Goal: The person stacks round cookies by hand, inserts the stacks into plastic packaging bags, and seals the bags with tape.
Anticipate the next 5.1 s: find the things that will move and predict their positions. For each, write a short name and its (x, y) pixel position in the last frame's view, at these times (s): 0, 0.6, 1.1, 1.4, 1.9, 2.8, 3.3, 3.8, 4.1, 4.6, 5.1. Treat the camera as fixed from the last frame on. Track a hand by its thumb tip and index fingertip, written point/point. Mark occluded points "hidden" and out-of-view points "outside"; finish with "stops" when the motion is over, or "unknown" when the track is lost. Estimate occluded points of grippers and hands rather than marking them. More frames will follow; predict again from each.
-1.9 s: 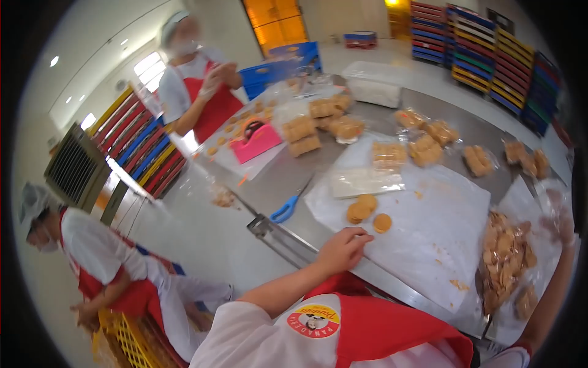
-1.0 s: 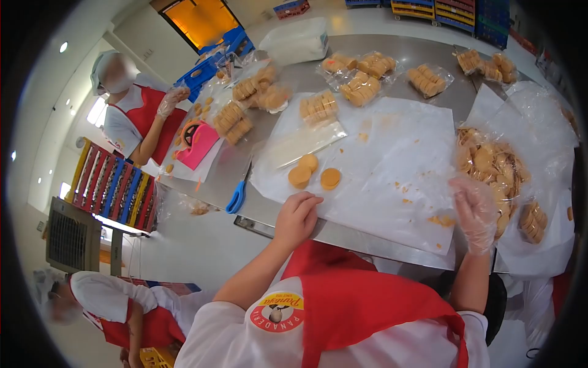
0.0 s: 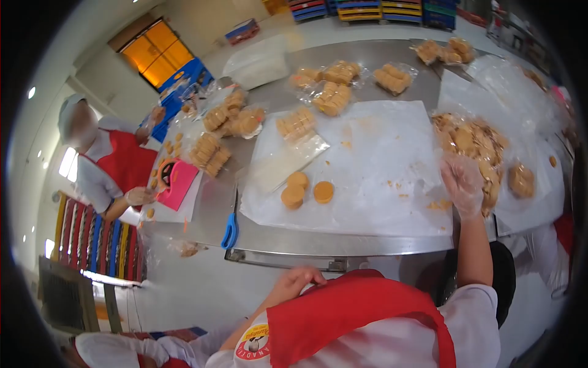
clear bag of cookies with orange tape: (306, 78) (306, 78) (306, 78) (306, 78) (306, 78) (306, 79) (331, 48) (474, 126) (435, 271) (421, 253) (399, 190)
left hand: (312, 277)/(317, 282) (277, 282)/(280, 281) (305, 288)/(315, 285) (329, 298)/(343, 289) (258, 166)/(266, 130) (290, 82)/(288, 85) (306, 17)/(307, 9) (443, 22)/outside (482, 148)/(504, 77) (450, 138)/(468, 86) (414, 130)/(435, 116)
right hand: (450, 163)/(448, 162) (455, 328)/(458, 324) outside (462, 345)/(460, 346) (462, 318)/(460, 320) (449, 333)/(451, 336) (460, 323)/(459, 326) (517, 240)/(515, 239) (482, 234)/(479, 232) (487, 225)/(484, 224) (490, 214)/(485, 213)

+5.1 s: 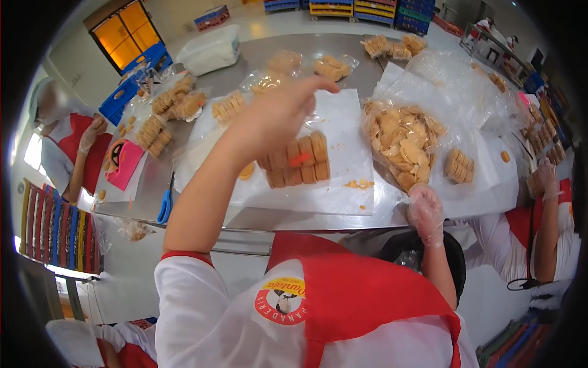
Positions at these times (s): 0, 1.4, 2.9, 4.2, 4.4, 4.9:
clear bag of cookies with orange tape: (296, 160) (198, 249) (302, 167) stops
left hand: (305, 102)/(330, 90) (150, 235)/(138, 218) (159, 204)/(153, 195) (172, 193)/(172, 181) (168, 194)/(169, 183) (160, 231)/(160, 227)
right hand: (416, 196)/(412, 195) (275, 173)/(274, 149) (340, 169)/(336, 165) (352, 161)/(351, 159) stops

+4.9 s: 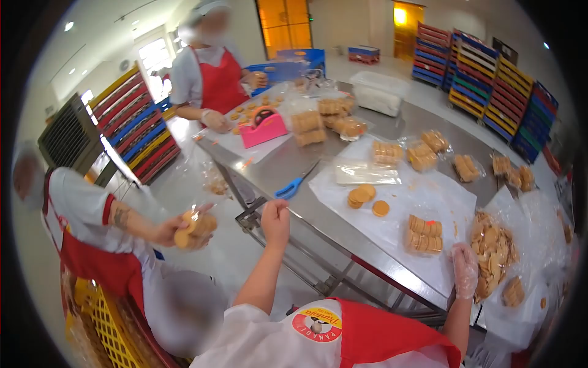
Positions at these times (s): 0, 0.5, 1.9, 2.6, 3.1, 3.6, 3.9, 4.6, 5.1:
white and grey handled scissors: hidden hidden hidden (306, 96) (306, 96) (306, 96) (305, 96) (321, 112) (395, 365)
left hand: (281, 207)/(283, 204) (239, 291)/(241, 289) (197, 235)/(200, 223) (201, 128)/(205, 118) (274, 67)/(278, 64) (297, 100)/(300, 99) (301, 101)/(301, 97) (319, 117)/(324, 103) (368, 355)/(391, 342)
right hand: (458, 251)/(455, 250) (458, 251)/(455, 248) (459, 255)/(467, 252) (471, 261)/(478, 259) (362, 350)/(366, 353) (256, 337)/(256, 342) (229, 332)/(230, 338) outside (372, 355)/(407, 348)

